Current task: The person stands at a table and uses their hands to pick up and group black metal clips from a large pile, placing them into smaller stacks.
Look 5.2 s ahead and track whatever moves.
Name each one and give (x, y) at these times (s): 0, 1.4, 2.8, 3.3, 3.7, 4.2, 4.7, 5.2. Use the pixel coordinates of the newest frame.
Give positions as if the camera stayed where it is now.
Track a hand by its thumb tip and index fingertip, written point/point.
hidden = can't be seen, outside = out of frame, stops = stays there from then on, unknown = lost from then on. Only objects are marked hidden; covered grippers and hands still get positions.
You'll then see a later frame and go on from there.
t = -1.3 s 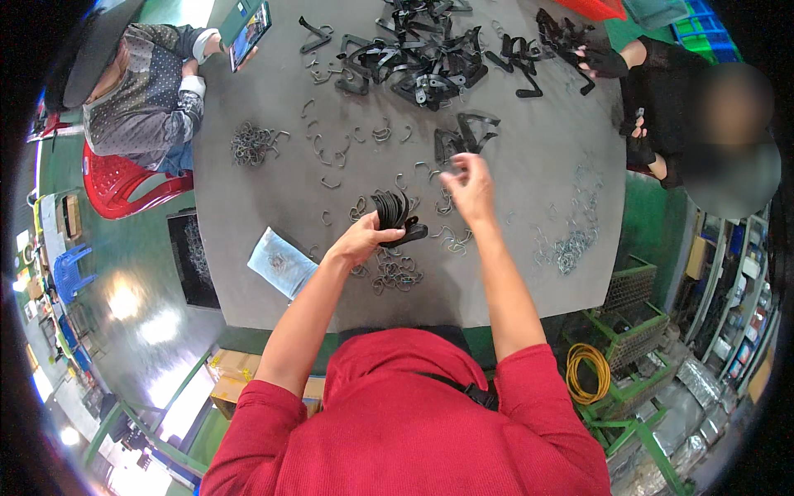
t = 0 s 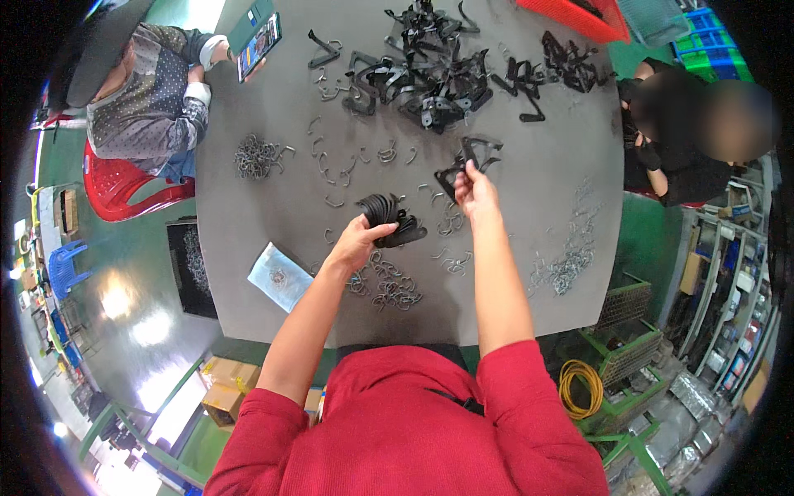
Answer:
stack of black metal clips: (390, 221) (409, 296) (408, 251) (435, 203) (553, 60) (564, 11) (556, 38) (533, 3)
left hand: (394, 225)/(395, 211) (401, 316)/(405, 276) (410, 260)/(403, 241) (413, 246)/(396, 214) (313, 257)/(317, 252) (296, 264)/(313, 273) stops
right hand: (469, 160)/(464, 170) (396, 283)/(401, 274) (429, 274)/(440, 241) (463, 196)/(465, 186) (572, 51)/(573, 47) (589, 11)/(591, 12) (571, 16)/(576, 4) (545, 47)/(543, 14)

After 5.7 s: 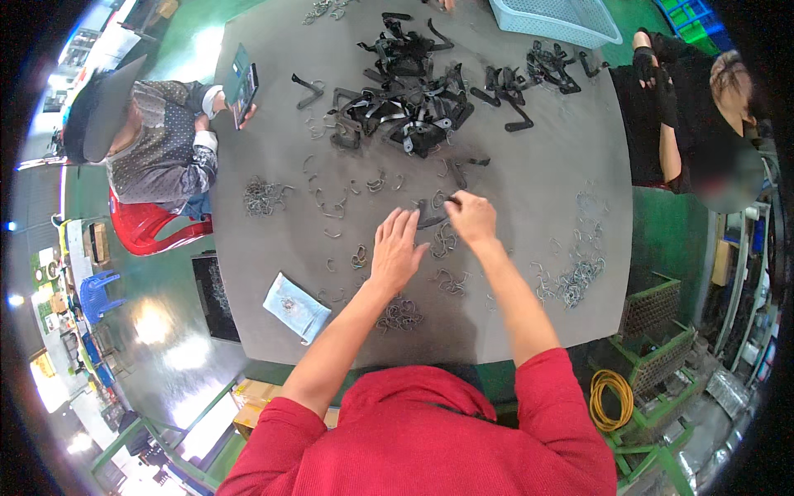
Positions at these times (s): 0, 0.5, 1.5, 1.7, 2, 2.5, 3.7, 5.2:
stack of black metal clips: (432, 219) (382, 234) (333, 228) (322, 225) (323, 222) (299, 211) (317, 208) (336, 218)
black metal clip: (308, 92) (308, 92) (308, 92) (311, 98) (323, 106) (286, 153) hidden hidden
black metal clip: hidden hidden hidden hidden hidden (326, 109) (364, 143) hidden
left hand: (417, 238)/(416, 218) (378, 226)/(383, 227) (326, 226)/(336, 229) (314, 224)/(325, 227) (314, 222)/(324, 224) (294, 210)/(303, 205) (311, 206)/(320, 205) (328, 215)/(335, 212)
right hand: (449, 202)/(454, 198) (482, 157)/(476, 164) (319, 91)/(326, 85) (324, 94)/(334, 87) (334, 111)/(341, 94) (304, 157)/(303, 151) (379, 135)/(382, 145) (372, 127)/(372, 120)

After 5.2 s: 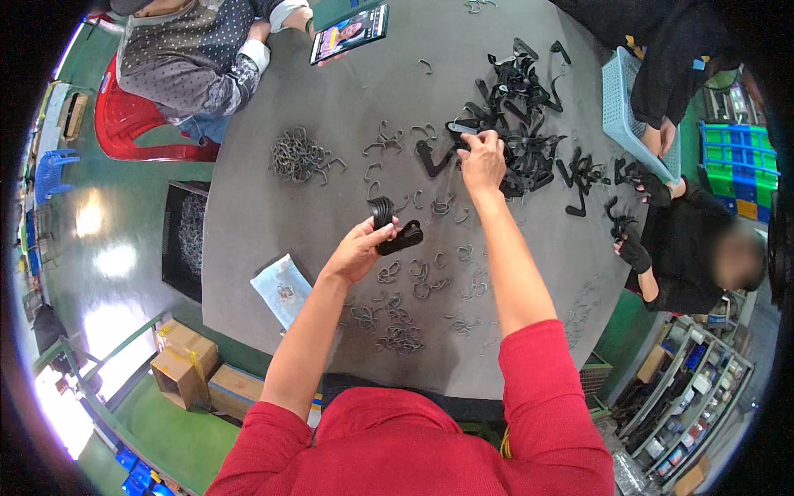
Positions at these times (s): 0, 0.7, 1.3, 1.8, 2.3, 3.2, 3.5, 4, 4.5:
stack of black metal clips: (395, 229) (402, 225) (395, 227) (416, 228) (402, 228) (420, 229) (416, 234) (415, 245) (423, 239)
black metal clip: (433, 161) (405, 212) hidden hidden hidden hidden hidden hidden hidden
black metal clip: (462, 128) (462, 128) (468, 132) (429, 224) hidden hidden hidden hidden hidden
black metal clip: hidden hidden hidden hidden hidden hidden hidden (492, 143) (440, 235)
left hand: (389, 223)/(394, 221) (413, 226)/(416, 214) (394, 223)/(399, 219) (427, 238)/(428, 226) (399, 228)/(400, 219) (420, 234)/(421, 220) (417, 238)/(419, 222) (416, 250)/(420, 235) (435, 250)/(435, 237)
right hand: (464, 148)/(467, 141) (412, 184)/(418, 183) (478, 150)/(477, 139) (435, 216)/(437, 218) (479, 127)/(476, 123) (506, 122)/(510, 123) (503, 125)/(508, 121) (496, 156)/(498, 154) (437, 239)/(445, 234)

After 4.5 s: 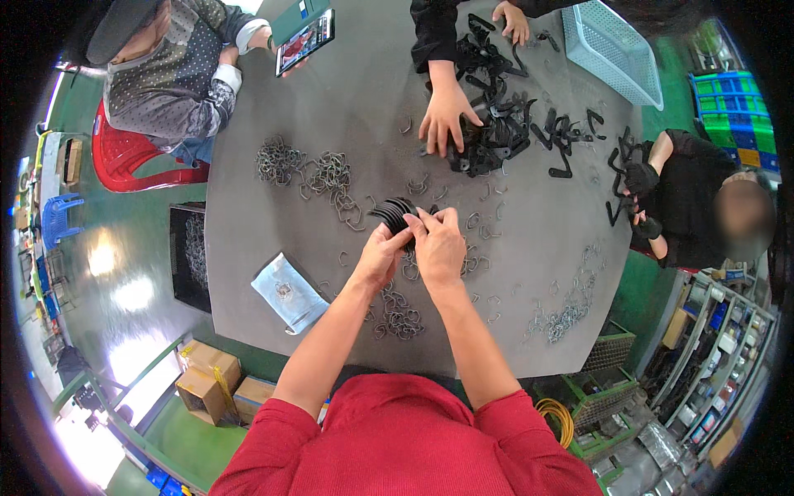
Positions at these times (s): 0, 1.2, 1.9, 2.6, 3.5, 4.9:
stack of black metal clips: (398, 219) (384, 230) (398, 277) (432, 299) (561, 87) (573, 30)
left hand: (411, 230)/(411, 218) (382, 228)/(386, 223) (416, 297)/(410, 276) (422, 321)/(426, 250) (341, 263)/(340, 265) (342, 269)/(341, 268)
right hand: (409, 218)/(420, 213) (485, 189)/(490, 184) (427, 290)/(429, 291) (426, 289)/(436, 280) (584, 59)/(575, 74) (590, 7)/(583, 24)

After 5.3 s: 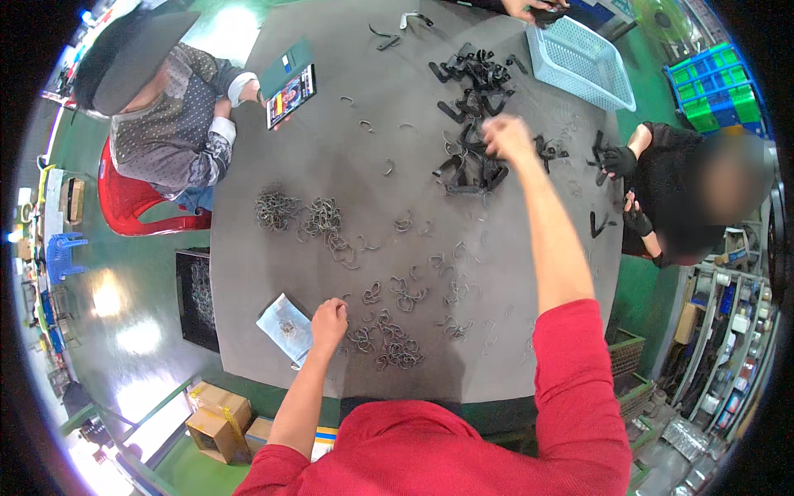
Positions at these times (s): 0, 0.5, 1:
black metal clip: hidden (442, 216) (409, 266)
left hand: (345, 305)/(344, 303) (427, 234)/(426, 234) (404, 244)/(406, 256)
right hand: (490, 121)/(492, 128) (438, 224)/(446, 226) (496, 200)/(497, 188)

